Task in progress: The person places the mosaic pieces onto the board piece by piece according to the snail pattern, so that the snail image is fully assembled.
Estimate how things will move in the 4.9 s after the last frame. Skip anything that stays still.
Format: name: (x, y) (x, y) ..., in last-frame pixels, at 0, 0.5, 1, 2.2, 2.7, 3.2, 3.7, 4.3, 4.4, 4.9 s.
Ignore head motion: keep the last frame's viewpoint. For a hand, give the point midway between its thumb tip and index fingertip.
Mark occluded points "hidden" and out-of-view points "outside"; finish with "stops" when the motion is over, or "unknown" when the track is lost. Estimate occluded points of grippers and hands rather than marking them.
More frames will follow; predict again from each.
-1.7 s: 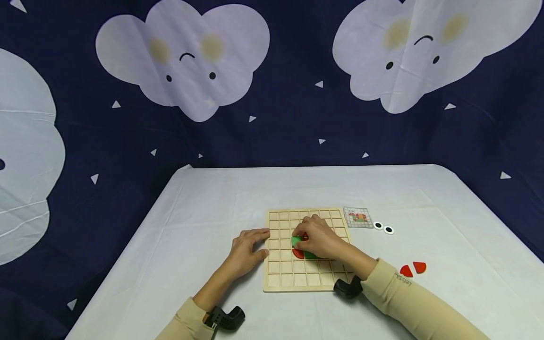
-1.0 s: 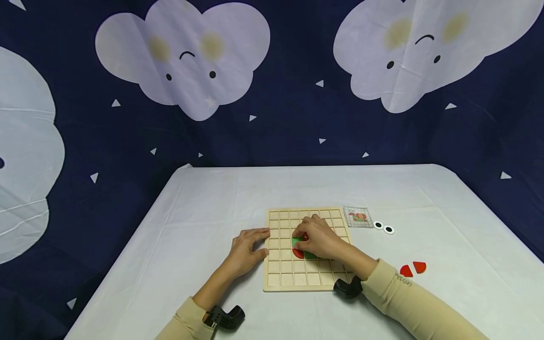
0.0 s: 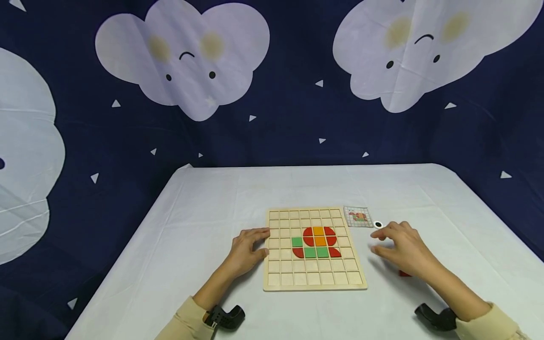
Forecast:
red quarter-circle mosaic piece: (420, 266) (420, 266) (420, 267) (414, 264) (408, 254) (352, 233) (309, 229) (295, 230) stops
right hand: (373, 244) (400, 264) (414, 270) (415, 268) (408, 257) (354, 235) (311, 231) (295, 232) stops

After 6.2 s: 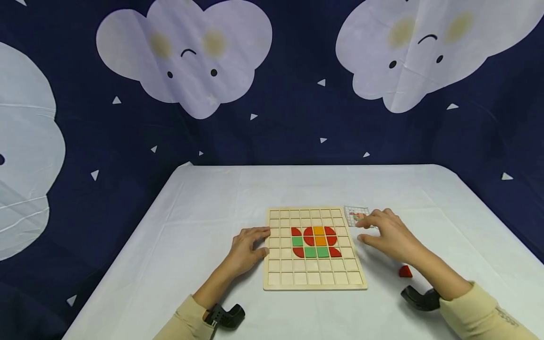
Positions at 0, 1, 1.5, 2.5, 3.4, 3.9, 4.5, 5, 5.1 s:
red quarter-circle mosaic piece: (405, 272) (405, 272) (403, 270) (318, 228) (285, 230) stops
right hand: (359, 234) (406, 272) (404, 269) (321, 229) (287, 233) (287, 234) (303, 224) (356, 221) (365, 222)

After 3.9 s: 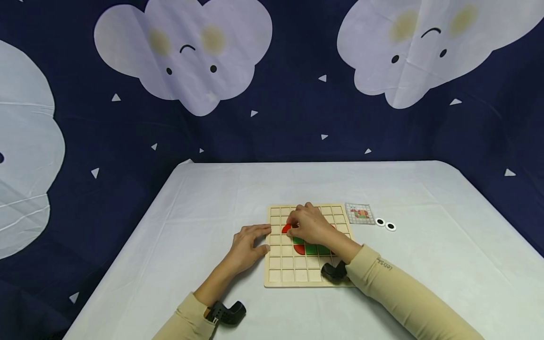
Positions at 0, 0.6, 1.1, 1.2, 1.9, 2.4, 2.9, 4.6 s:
black and white eye piece: (390, 226) (390, 226) (390, 226) (390, 226) (390, 226) (391, 226) (366, 222) (295, 218)
right hand: (288, 231) (304, 221) (357, 218) (366, 219) (391, 226) (391, 227) (367, 223) (295, 220)

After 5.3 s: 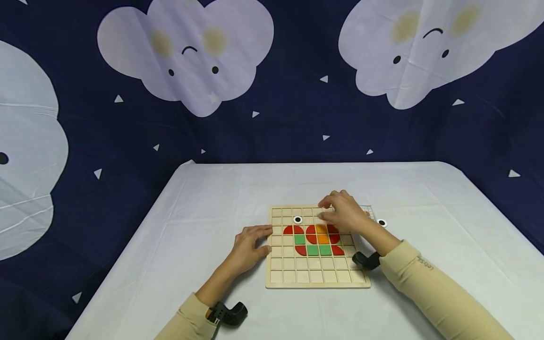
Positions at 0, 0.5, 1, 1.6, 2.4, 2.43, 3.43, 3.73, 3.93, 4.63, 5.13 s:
black and white eye piece: (382, 223) (382, 223) (382, 223) (382, 222) (338, 210) (336, 209) (286, 218) stops
snail pattern card: (366, 212) (366, 212) (366, 212) (366, 212) (337, 214) stops
right hand: (320, 212) (365, 213) (382, 221) (382, 222) (340, 212) (337, 212) (285, 220) (286, 221) (288, 220) (324, 210) (337, 214)

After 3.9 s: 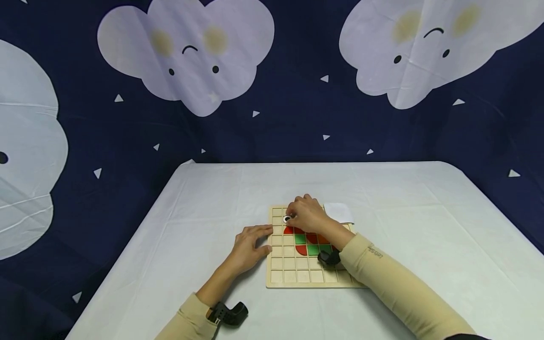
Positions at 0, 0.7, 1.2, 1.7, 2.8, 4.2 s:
snail pattern card: (339, 212) (338, 213) (337, 213) (337, 212) (352, 189) hidden
right hand: (288, 220) (324, 210) (337, 213) (339, 215) (363, 192) unknown

